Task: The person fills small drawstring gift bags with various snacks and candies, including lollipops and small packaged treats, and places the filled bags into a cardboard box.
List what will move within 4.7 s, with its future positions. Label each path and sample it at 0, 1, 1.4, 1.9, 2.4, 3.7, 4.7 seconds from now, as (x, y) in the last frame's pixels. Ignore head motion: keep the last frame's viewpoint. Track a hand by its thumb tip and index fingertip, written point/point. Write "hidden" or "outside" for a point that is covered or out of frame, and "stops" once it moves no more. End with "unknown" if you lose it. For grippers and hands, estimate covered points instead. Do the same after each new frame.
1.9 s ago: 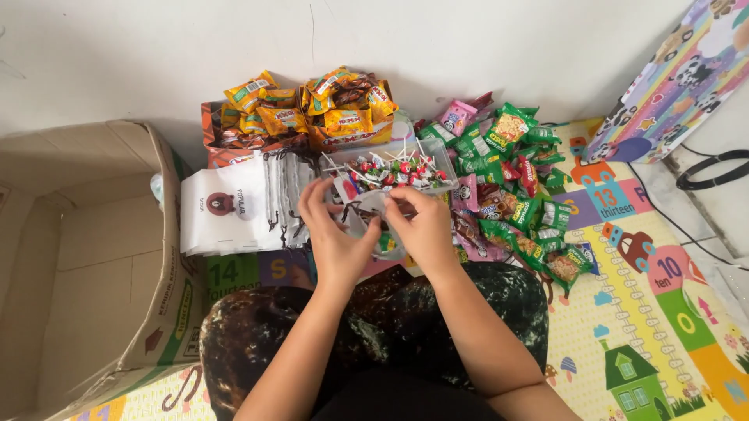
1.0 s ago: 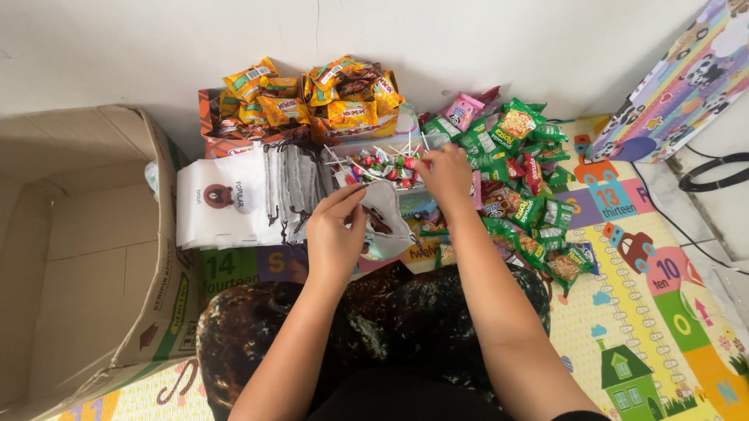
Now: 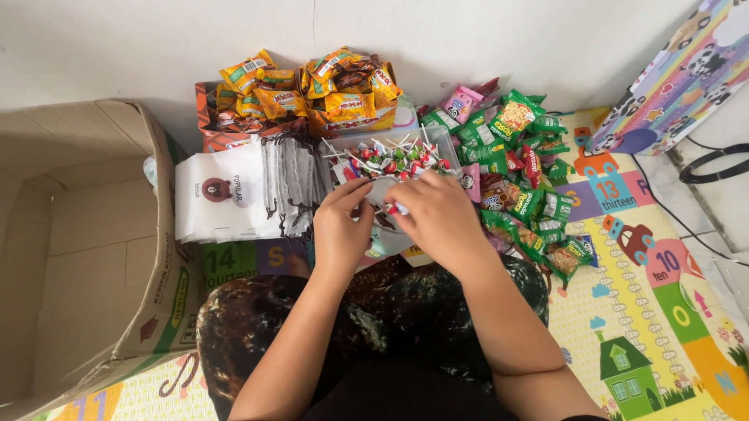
filled frosted drawstring bag with bear print: (384, 222) (386, 214) (397, 207) (402, 210) (406, 212) (389, 173) (380, 171)
left hand: (364, 199)/(371, 183) (355, 197)/(340, 158) (357, 202)/(360, 171) (344, 195)/(343, 194) (306, 175)/(310, 176) (370, 210)/(353, 182) (347, 205)/(342, 207)
right hand: (399, 213)/(386, 198) (423, 205)/(416, 207) (451, 185)/(440, 196) (488, 176)/(479, 192) (536, 167)/(521, 181) (410, 206)/(428, 164) (417, 199)/(422, 198)

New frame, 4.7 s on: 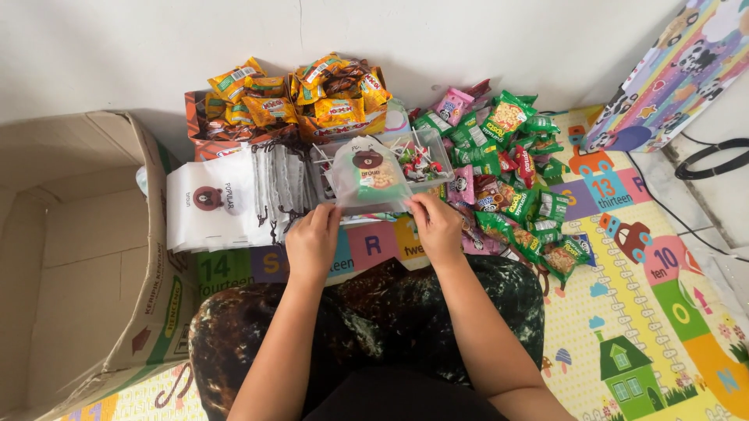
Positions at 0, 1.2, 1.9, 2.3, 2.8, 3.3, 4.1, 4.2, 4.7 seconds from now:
left hand: (336, 209)/(331, 212) (330, 219)/(334, 213) (346, 215)/(325, 220) (341, 216)/(332, 216) (349, 219)/(327, 219) (351, 217)/(332, 218) (366, 221)/(350, 216) (365, 219)/(353, 218) (359, 216)/(354, 215)
right hand: (407, 202)/(412, 201) (419, 206)/(411, 202) (404, 200)/(421, 207) (408, 201)/(424, 201) (414, 201)/(428, 198) (398, 205)/(398, 211) (390, 213)/(392, 215) stops

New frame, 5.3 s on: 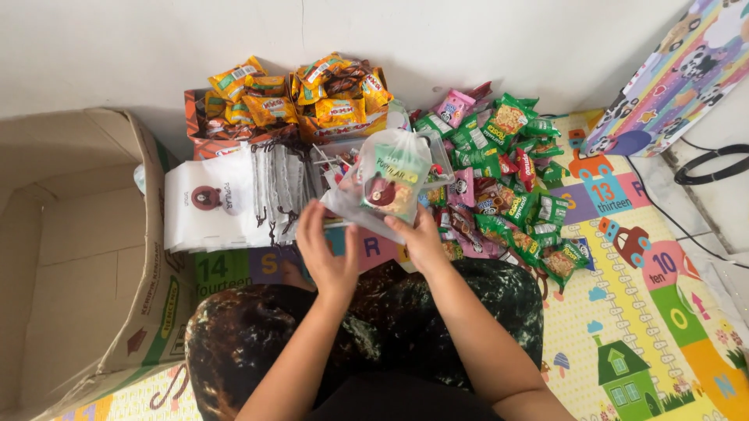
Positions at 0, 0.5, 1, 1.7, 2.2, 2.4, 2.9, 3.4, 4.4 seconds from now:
filled frosted drawstring bag with bear print: (384, 181) (275, 203) (48, 194) (129, 190) (122, 182) (120, 179) (120, 188) stops
frosted drawstring bag with bear print: (211, 201) (211, 201) (211, 201) (211, 201) (211, 201) (211, 201) (209, 203) (208, 165) (343, 170)
left hand: (357, 224)/(318, 202) (304, 225)/(260, 212) (71, 206)/(24, 204) (153, 199)/(114, 189) (144, 208)/(94, 203) (126, 179)/(72, 171) (255, 196)/(242, 186) (235, 180)/(231, 170) (359, 206)/(352, 184)
right hand: (380, 217)/(390, 193) (355, 243)/(360, 203) (372, 210)/(384, 175) (371, 209)/(381, 176) (370, 207)/(379, 175) (370, 209)/(380, 176) (373, 215)/(380, 181) (376, 217)/(382, 183) (456, 166)/(460, 151)

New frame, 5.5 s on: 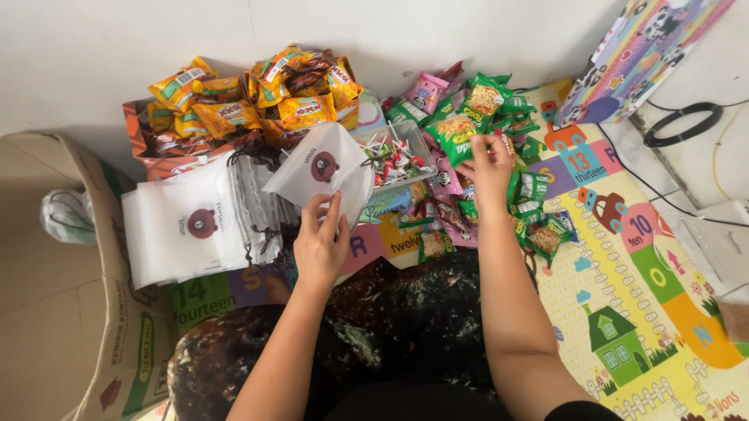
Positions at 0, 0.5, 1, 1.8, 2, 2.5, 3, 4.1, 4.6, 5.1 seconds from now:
frosted drawstring bag with bear print: (322, 172) (331, 170) (324, 166) (332, 167) (353, 182) (376, 192) (369, 206) (395, 206) (387, 221) (367, 215)
green Garuda Rosta snack packet: (455, 134) (405, 170) (403, 220) (357, 188) (347, 189) (356, 185) (332, 205) (361, 214) (352, 239) (338, 233)
left hand: (340, 215)/(338, 192) (335, 211)/(327, 193) (330, 212)/(316, 189) (358, 231)/(373, 220) (389, 245)/(400, 239) (346, 230)/(272, 208) (349, 213)/(320, 200) (347, 240)/(347, 206) (350, 219)/(350, 226) (330, 210)/(326, 221)
right hand: (480, 136)/(476, 136) (421, 186)/(443, 159) (426, 221)/(425, 191) (374, 211)/(385, 189) (374, 211)/(382, 187) (365, 219)/(373, 192) (399, 257)/(406, 230) (384, 252)/(391, 207) (366, 242)/(370, 189) (375, 214)/(372, 187)

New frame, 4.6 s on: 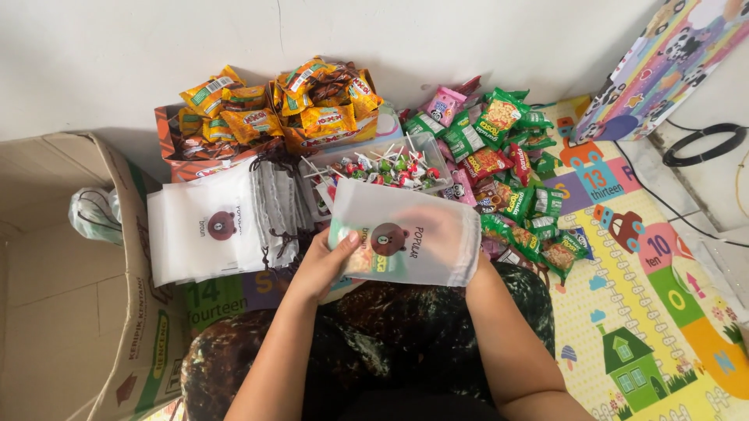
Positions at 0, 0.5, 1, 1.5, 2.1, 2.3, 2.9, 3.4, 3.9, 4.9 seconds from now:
frosted drawstring bag with bear print: (403, 234) (383, 227) (358, 204) (348, 187) (349, 167) stops
green Garuda Rosta snack packet: (369, 250) (356, 244) (343, 238) (335, 227) (334, 191) stops
pink Hello Panda snack packet: (460, 187) (460, 187) (460, 187) (471, 179) (404, 193) (385, 204) (371, 206) (369, 210) (367, 212) (375, 198)
left hand: (366, 230)/(366, 237) (347, 220)/(342, 232) (312, 216)/(324, 226) (302, 213)/(320, 214) (368, 224)/(295, 204) (370, 234)/(355, 204) (379, 237)/(372, 235) (357, 226)/(352, 216) (361, 230)/(353, 225) (364, 232)/(319, 190)
right hand: (382, 254)/(387, 202) (391, 226)/(389, 200) (497, 175)/(501, 173) (461, 184)/(473, 178) (421, 191)/(430, 169) (400, 206)/(413, 180) (379, 226)/(385, 196) (381, 241)/(381, 194) (386, 235)/(382, 200) (397, 215)/(394, 189)

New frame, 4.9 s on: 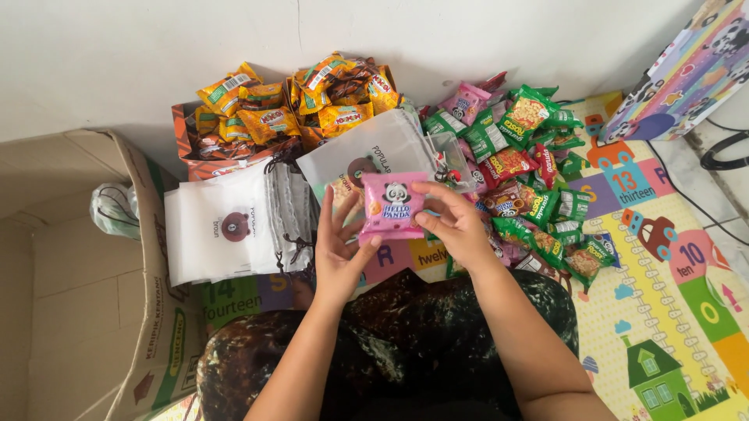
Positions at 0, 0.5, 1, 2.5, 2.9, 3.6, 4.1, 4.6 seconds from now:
frosted drawstring bag with bear print: (366, 161) (366, 161) (366, 161) (397, 232) (414, 245) (422, 251) (425, 260) (433, 257)
green Garuda Rosta snack packet: (346, 191) (346, 191) (346, 191) hidden (377, 270) (379, 284) (380, 299) (404, 292)
pink Hello Panda snack packet: (393, 206) (397, 222) (434, 206) (508, 224) (486, 239) (411, 224) (393, 231) (392, 232)
left hand: (379, 236)/(334, 190) (381, 238)/(379, 222) (369, 228)/(372, 219) (382, 263)/(375, 257) (385, 277)/(388, 259) (381, 264)/(384, 234) (389, 269)/(392, 253) (408, 282)/(405, 246)
right hand: (415, 218)/(412, 190) (415, 221)/(417, 203) (454, 191)/(461, 187) (537, 232)/(559, 217) (513, 241)/(525, 226) (465, 238)/(474, 233) (454, 242)/(435, 238) (443, 244)/(436, 226)

